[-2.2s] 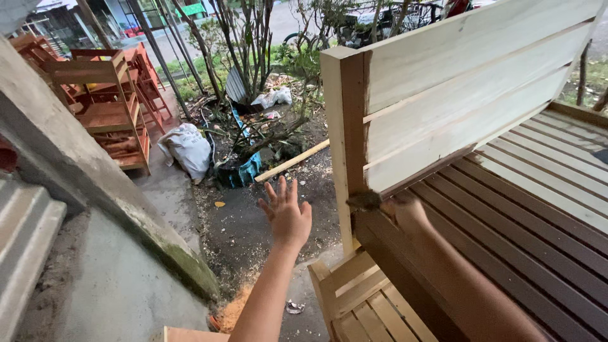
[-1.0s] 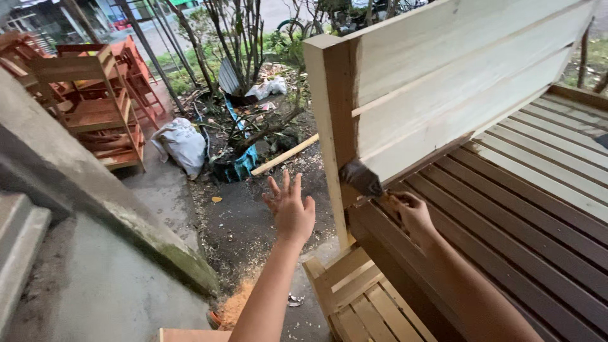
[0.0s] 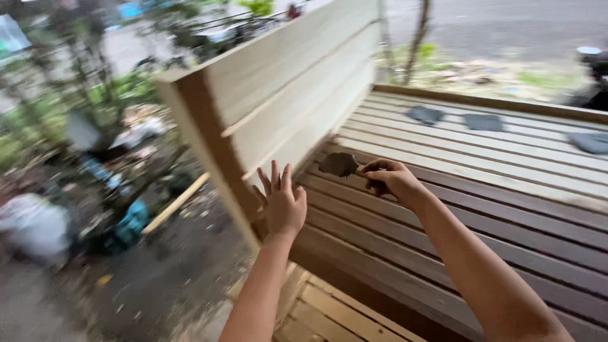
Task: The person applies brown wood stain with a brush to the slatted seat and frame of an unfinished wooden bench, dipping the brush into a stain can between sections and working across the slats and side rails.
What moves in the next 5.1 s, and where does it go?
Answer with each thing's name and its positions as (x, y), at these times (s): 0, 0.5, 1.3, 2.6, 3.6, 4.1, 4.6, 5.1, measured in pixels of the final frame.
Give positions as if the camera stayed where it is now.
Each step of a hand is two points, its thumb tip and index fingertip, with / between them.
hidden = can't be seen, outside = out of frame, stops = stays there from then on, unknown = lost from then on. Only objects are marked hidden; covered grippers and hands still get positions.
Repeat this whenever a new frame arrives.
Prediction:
paintbrush with yellow and black handle: (354, 168) (571, 193) outside outside (491, 173) (452, 174) (463, 167) (472, 160)
open Davies wood stain can: hidden outside outside outside (429, 199) (411, 191) stops
left hand: (297, 187)/(286, 164) (444, 191)/(433, 156) outside (599, 236)/(573, 191) (393, 205)/(395, 174) (367, 201)/(358, 176) (355, 198)/(349, 174) (371, 189)/(362, 162)
right hand: (368, 171)/(362, 171) (585, 191)/(582, 196) outside outside (522, 190)/(503, 178) (462, 155)/(463, 150) (406, 183)/(411, 176) (482, 133)/(496, 139)

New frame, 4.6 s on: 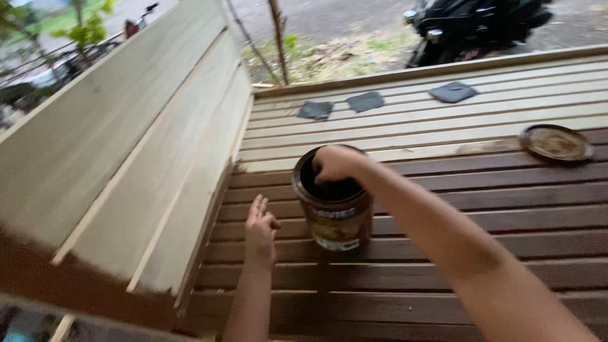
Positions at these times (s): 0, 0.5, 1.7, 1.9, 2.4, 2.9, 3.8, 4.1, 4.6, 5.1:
paintbrush with yellow and black handle: (359, 148) (364, 139) (361, 134) (352, 112) (361, 129) (315, 103) (174, 180) (197, 141) (161, 214) (156, 207)
left hand: (274, 219)/(259, 194) (287, 203)/(268, 176) (282, 198)/(261, 172) (283, 197)/(260, 170) (275, 198)/(250, 173) (223, 241)/(195, 215) (75, 287)/(34, 285) (77, 296)/(35, 289) (72, 294)/(23, 289) (70, 298)/(16, 294)
right hand: (317, 180)/(319, 171) (362, 111)/(375, 112) (362, 112)/(363, 113) (356, 88)/(356, 89) (365, 109)/(372, 109) (322, 87)/(325, 86) (192, 173)/(190, 167) (207, 143)/(208, 141) (185, 219)/(180, 214) (169, 219)/(168, 210)

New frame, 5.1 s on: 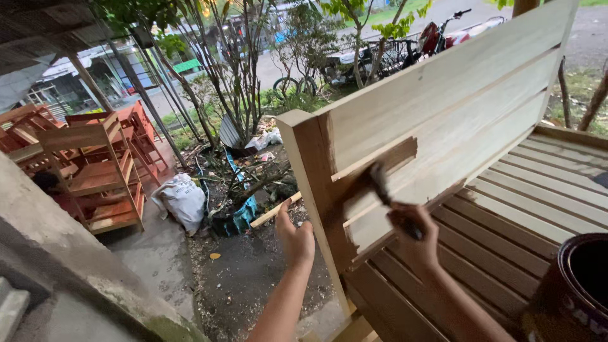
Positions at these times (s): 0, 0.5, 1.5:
paintbrush with yellow and black handle: (388, 199) (388, 194) (461, 160)
left hand: (307, 224)/(288, 200) (301, 227)/(283, 203) (309, 212)/(281, 186)
right hand: (390, 217)/(395, 208) (406, 200)/(401, 196) (464, 167)/(470, 162)

